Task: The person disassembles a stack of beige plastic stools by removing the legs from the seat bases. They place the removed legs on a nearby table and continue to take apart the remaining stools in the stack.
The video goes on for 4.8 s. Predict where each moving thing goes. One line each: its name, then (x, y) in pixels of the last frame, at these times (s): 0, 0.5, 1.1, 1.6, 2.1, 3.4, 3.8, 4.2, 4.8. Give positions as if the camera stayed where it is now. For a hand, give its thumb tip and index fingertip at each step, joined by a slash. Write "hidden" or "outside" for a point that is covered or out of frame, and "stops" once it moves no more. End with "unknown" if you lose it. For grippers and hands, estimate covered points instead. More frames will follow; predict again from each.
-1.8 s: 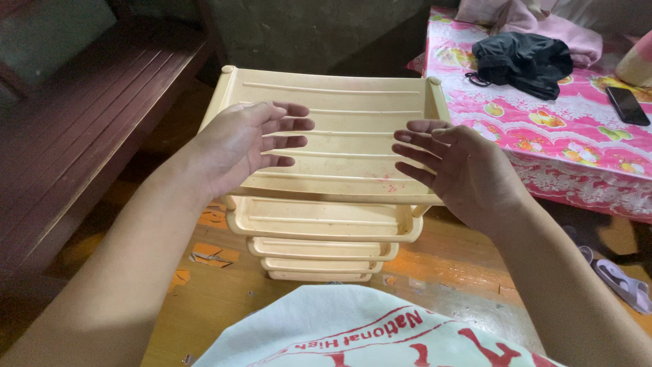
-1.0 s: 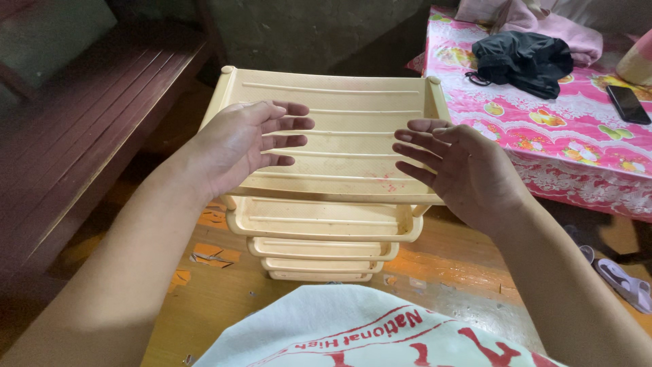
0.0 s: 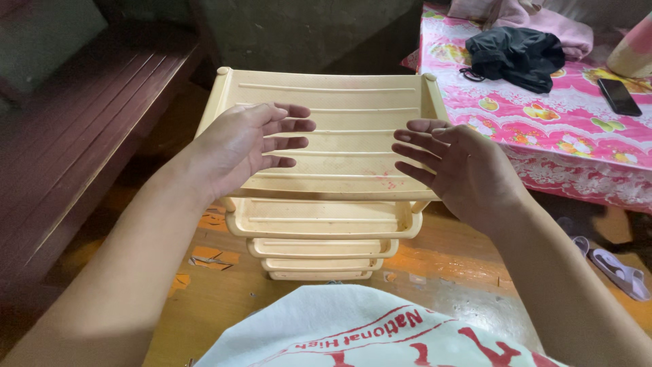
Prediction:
left hand: (281, 111)/(307, 116) (290, 124)/(316, 133) (365, 127)/(383, 137) (440, 139)/(446, 146) (441, 168)/(432, 161) (451, 208)/(452, 174) (453, 214)/(452, 179) (452, 207)/(453, 178) (448, 207)/(449, 182)
right hand: (441, 133)/(413, 128) (456, 158)/(429, 150) (517, 160)/(484, 153) (536, 145)/(511, 142) (456, 170)/(439, 152) (435, 199)/(420, 186) (431, 208)/(418, 190) (431, 210)/(417, 193) (421, 213)/(409, 204)

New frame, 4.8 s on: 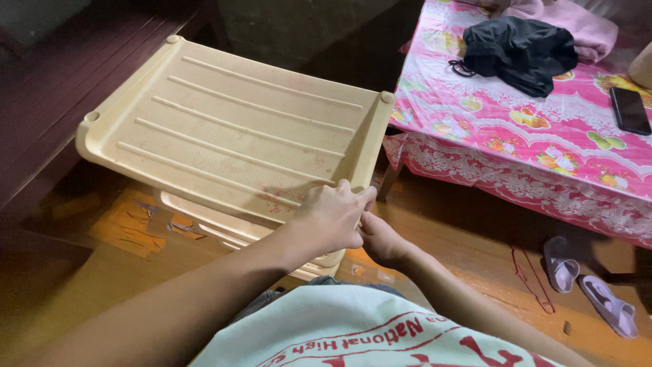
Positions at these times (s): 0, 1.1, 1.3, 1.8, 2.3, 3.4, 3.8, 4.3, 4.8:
beige plastic tiered rack: (247, 158) (244, 161) (244, 160) (244, 161) (242, 160) (274, 158) (259, 157) (254, 168) (272, 169)
left hand: (352, 233)/(360, 204) (362, 235)/(354, 170) (348, 246)/(347, 185) (328, 249)/(361, 208) (328, 239)/(354, 210) (293, 223)/(292, 200) (281, 211)/(275, 195) (225, 200)/(216, 191) (137, 152)/(156, 155)
right hand: (345, 230)/(337, 218) (367, 188)/(348, 190) (346, 230)/(341, 200) (346, 228)/(339, 209) (338, 226)/(332, 213) (398, 199)/(388, 186) (383, 197)/(377, 191) (342, 229)/(329, 232) (268, 207)/(263, 207)

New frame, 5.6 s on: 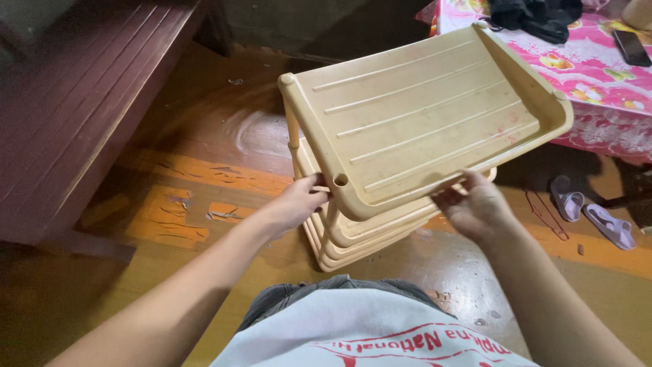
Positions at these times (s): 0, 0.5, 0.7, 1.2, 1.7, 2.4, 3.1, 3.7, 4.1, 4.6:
beige plastic tiered rack: (402, 143) (409, 143) (412, 142) (410, 143) (407, 137) (375, 126) (371, 124) (379, 122) stops
left hand: (330, 194)/(337, 182) (321, 202)/(335, 176) (324, 200)/(341, 173) (338, 206)/(347, 198) (357, 176)/(359, 182) (371, 176)/(378, 179) (389, 177)/(393, 188) (395, 170)/(397, 180) stops
right hand: (460, 166)/(450, 169) (375, 195)/(362, 203) (374, 194)/(365, 203) (389, 213)/(370, 220) (404, 213)/(384, 212) (426, 181)/(393, 176) (376, 204)/(364, 205) (386, 214)/(378, 208) (397, 219)/(386, 205) (403, 218)/(390, 200)

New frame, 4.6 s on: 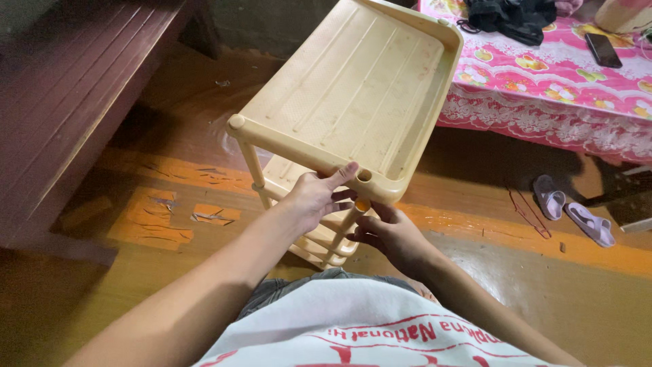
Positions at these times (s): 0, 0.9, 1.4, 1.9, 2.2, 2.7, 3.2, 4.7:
beige plastic tiered rack: (342, 120) (344, 123) (378, 128) (385, 133) (379, 132) (379, 133) (376, 134) (373, 128)
left hand: (354, 165)/(357, 177) (253, 121)/(265, 131) (311, 162)/(327, 173) (279, 160)/(288, 194) (299, 149)/(306, 172) (315, 167)/(322, 185) (318, 176)/(323, 194) (319, 158)/(314, 184)
right hand: (362, 214)/(354, 197) (396, 186)/(389, 191) (467, 169)/(456, 166) (437, 168)/(435, 164) (373, 196)/(373, 205) (399, 204)/(407, 214) (330, 227)/(335, 209) (307, 219)/(311, 214)

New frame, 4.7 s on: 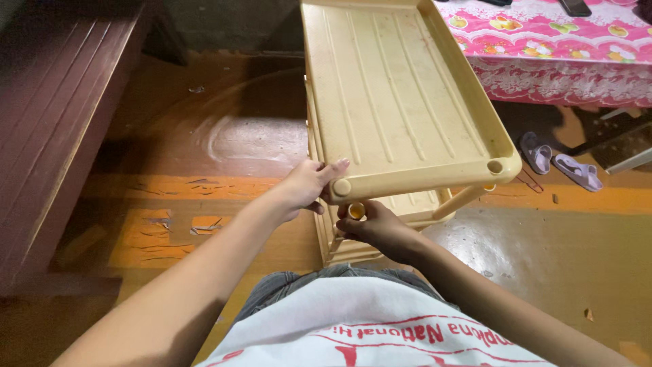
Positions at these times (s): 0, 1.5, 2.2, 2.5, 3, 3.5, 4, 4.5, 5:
beige plastic tiered rack: (395, 122) (389, 133) (366, 147) (380, 140) (375, 142) (365, 150) (353, 163) (345, 162) (335, 163)
left hand: (347, 160)/(342, 187) (356, 217)/(348, 222) (293, 216)/(290, 215) (355, 242)/(342, 231) (447, 235)/(436, 230) (411, 227)/(403, 226) (320, 246)/(308, 243) (327, 258)/(321, 259) (259, 245)/(256, 247)
right hand: (340, 223)/(339, 217) (462, 213)/(456, 208) (436, 253)/(431, 242) (451, 228)/(436, 219) (499, 145)/(475, 161) (452, 147)/(445, 162) (405, 200)/(396, 216) (451, 118)/(446, 122) (434, 164)/(430, 167)

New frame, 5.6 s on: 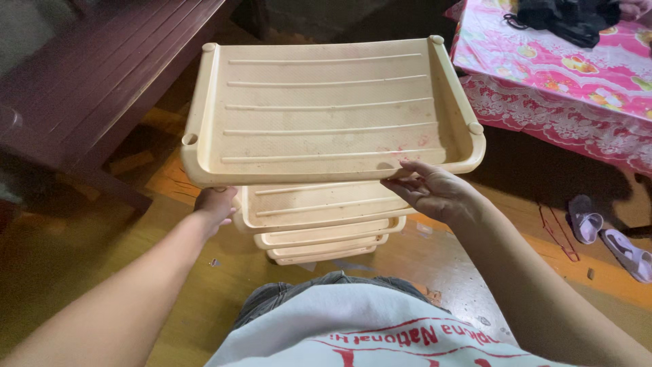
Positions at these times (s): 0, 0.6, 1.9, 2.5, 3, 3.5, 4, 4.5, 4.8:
beige plastic tiered rack: (328, 145) (328, 146) (327, 145) (326, 138) (320, 141) (315, 145) (321, 141) (319, 139) (324, 148)
left hand: (235, 185)/(232, 185) (238, 191)/(232, 191) (225, 183)/(223, 182) (329, 218)/(323, 223) (470, 172)/(463, 173) (480, 177)/(487, 135) (493, 153)/(473, 150) (488, 147)/(468, 153) (497, 164)/(476, 165)
right hand: (405, 161)/(400, 170) (405, 164)/(398, 170) (406, 163)/(398, 170) (450, 181)/(447, 183) (463, 164)/(461, 156) (464, 163)/(455, 144) (467, 174)/(456, 157) (467, 175)/(464, 150) (459, 189)/(444, 177)

